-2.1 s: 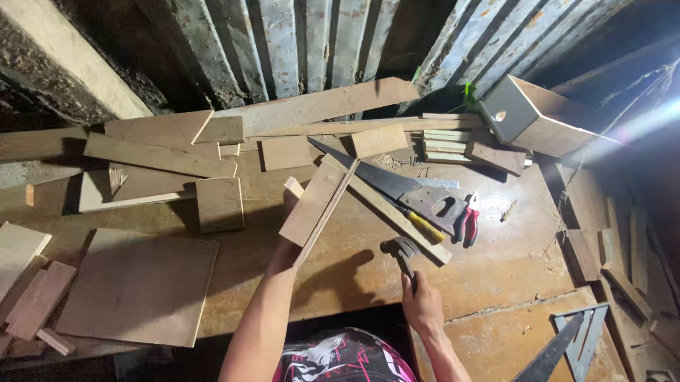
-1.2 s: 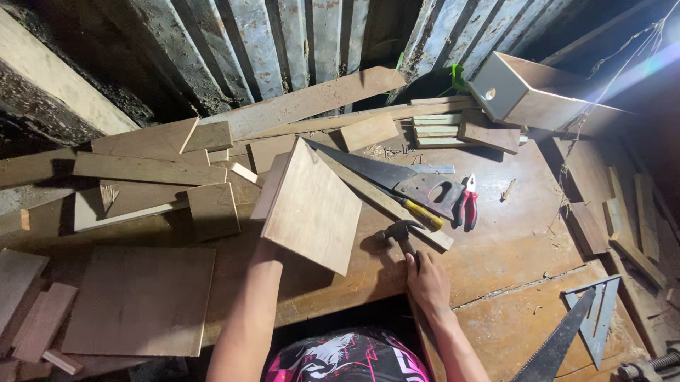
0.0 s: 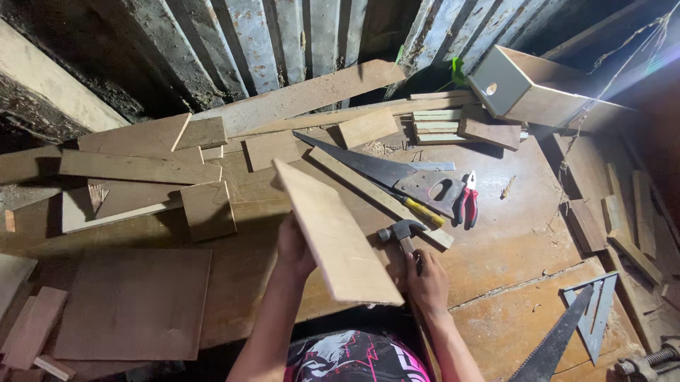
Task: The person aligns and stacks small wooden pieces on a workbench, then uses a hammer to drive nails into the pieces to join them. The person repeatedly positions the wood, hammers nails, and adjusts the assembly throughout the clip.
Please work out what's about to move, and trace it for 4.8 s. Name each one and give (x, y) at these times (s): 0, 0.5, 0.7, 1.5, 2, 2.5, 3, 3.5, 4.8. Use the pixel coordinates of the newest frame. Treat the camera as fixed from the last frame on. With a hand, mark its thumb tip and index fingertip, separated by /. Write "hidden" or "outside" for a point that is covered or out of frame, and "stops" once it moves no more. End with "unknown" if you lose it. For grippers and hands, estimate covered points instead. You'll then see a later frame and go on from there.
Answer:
plywood assembly with block and stick: (335, 233) (350, 226) (360, 239) (337, 251) (320, 254) (286, 245) (342, 231) (312, 229) (282, 227)
claw hammer with wooden handle: (415, 270) (423, 297) stops
left hand: (303, 204)/(318, 205) (318, 206)/(328, 234) (318, 208)/(347, 215) (299, 229)/(332, 218) (277, 259)/(322, 229) (330, 247)/(351, 220) (380, 262)/(382, 247) (248, 177)/(293, 174) (280, 189)/(289, 203)
right hand: (409, 256)/(415, 253) (406, 262)/(410, 252) (410, 261)/(412, 252) (414, 254)/(405, 245) (405, 258)/(397, 247) (387, 237)/(383, 234) (363, 261)/(369, 237) (370, 238)/(404, 213) (372, 261)/(367, 260)

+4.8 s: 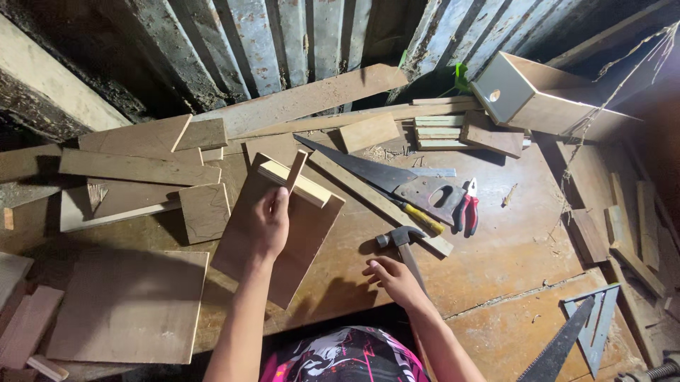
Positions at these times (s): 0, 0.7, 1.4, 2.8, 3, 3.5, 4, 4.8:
plywood assembly with block and stick: (283, 228) (272, 251) (273, 260) (284, 249) (291, 243) (287, 262) (268, 266) (268, 266)
left hand: (282, 190)/(290, 204) (317, 214)/(315, 219) (326, 227)/(323, 225) (261, 224)/(288, 220) (220, 211)/(244, 204) (225, 254)/(217, 246) (204, 265)/(202, 260) (166, 326)/(108, 340)
right hand: (372, 263)/(367, 263) (378, 251)/(377, 246) (421, 222)/(421, 196) (336, 233)/(332, 226) (338, 225)/(343, 221) (319, 228)/(338, 229) (307, 228)/(326, 231) (184, 285)/(180, 262)

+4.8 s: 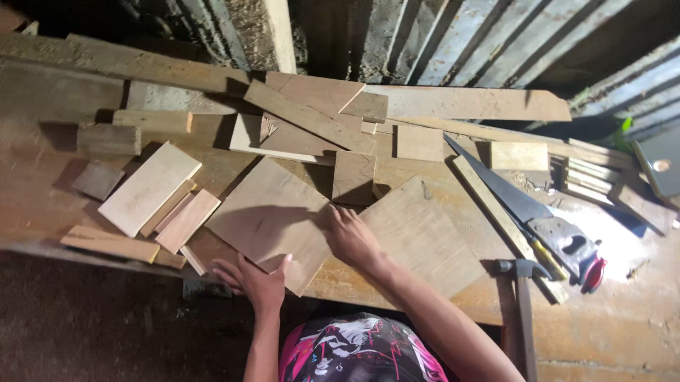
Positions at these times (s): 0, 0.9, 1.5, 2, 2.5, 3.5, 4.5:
plywood assembly with block and stick: (420, 240) (431, 236) (450, 228) (451, 230) (458, 204) (455, 206) (452, 163)
large square plywood panel: (272, 223) (290, 171) (337, 185) (345, 180) (339, 187) (341, 212) (416, 235)
left hand: (286, 260)/(238, 253) (264, 209)/(258, 196) (319, 219)/(306, 207) (329, 208)/(321, 198) (324, 218)/(330, 213) (306, 235)/(314, 224) (377, 199)/(382, 210)
right hand: (326, 232)/(326, 211) (392, 266)/(404, 224) (425, 271)/(421, 230) (415, 265)/(417, 227) (436, 235)/(424, 212) (467, 238)/(478, 238) (507, 191)/(494, 191)

